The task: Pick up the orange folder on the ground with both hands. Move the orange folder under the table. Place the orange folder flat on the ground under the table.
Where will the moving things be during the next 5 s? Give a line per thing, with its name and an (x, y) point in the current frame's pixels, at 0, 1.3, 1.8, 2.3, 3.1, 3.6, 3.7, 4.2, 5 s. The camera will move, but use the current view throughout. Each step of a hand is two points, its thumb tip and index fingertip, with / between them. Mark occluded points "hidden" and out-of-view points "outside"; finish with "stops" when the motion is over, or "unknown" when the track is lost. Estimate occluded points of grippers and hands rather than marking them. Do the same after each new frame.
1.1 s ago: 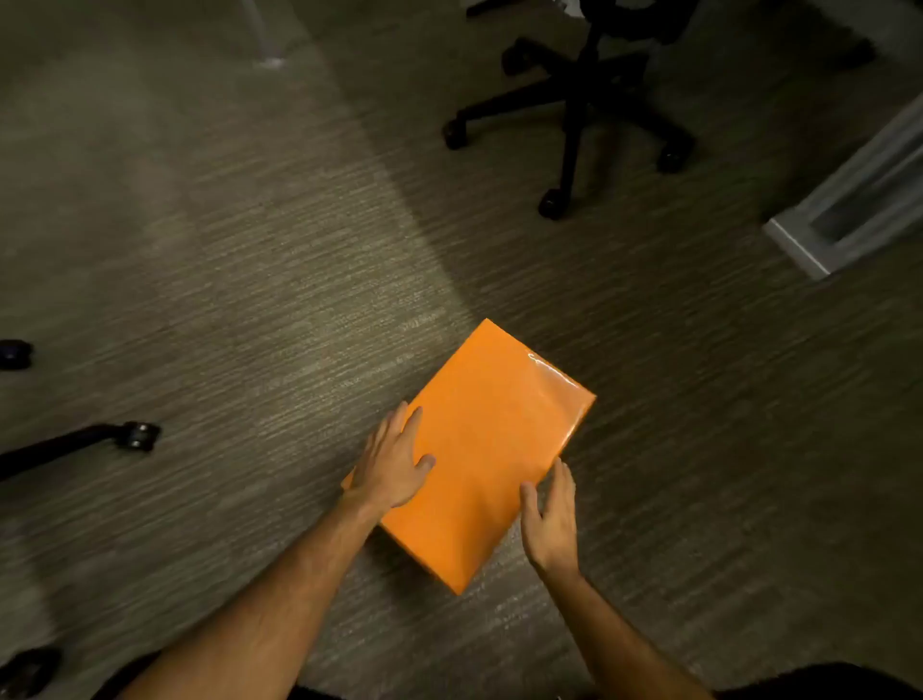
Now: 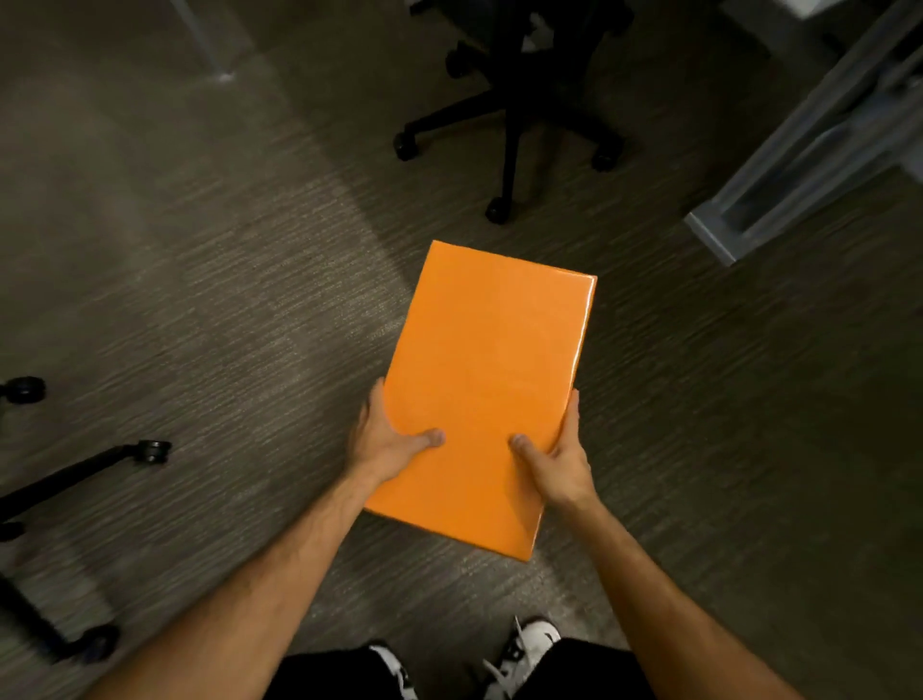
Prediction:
orange box-shaped folder: (482, 393) (739, 345) (727, 349) (743, 340) (789, 314) (794, 310) (794, 312) (790, 312) (778, 316)
left hand: (451, 433)/(390, 377) (686, 340)/(680, 295) (688, 349)/(695, 309) (684, 372)/(708, 337) (744, 335)/(772, 303) (763, 322)/(778, 289) (765, 318)/(772, 282) (764, 311)/(758, 268) (745, 309)/(749, 288)

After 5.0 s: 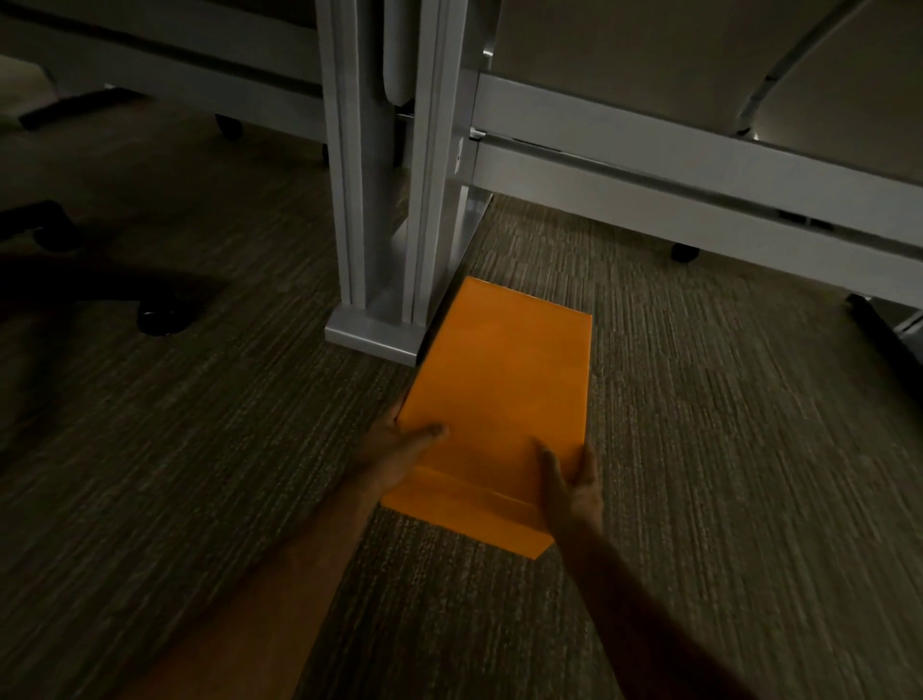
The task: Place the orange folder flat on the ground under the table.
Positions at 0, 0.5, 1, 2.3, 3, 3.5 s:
orange box-shaped folder: (498, 408) (500, 397) (504, 376) (484, 368) stops
left hand: (451, 426)/(432, 394) (453, 416)/(434, 378) (458, 389)/(438, 353) (430, 368)/(396, 339) (447, 424)/(431, 361) (438, 415)/(438, 375)
right hand: (544, 446)/(589, 438) (545, 434)/(590, 415) (546, 404)/(588, 392) (486, 411)/(514, 374) (475, 449)/(502, 381) (482, 440)/(497, 380)

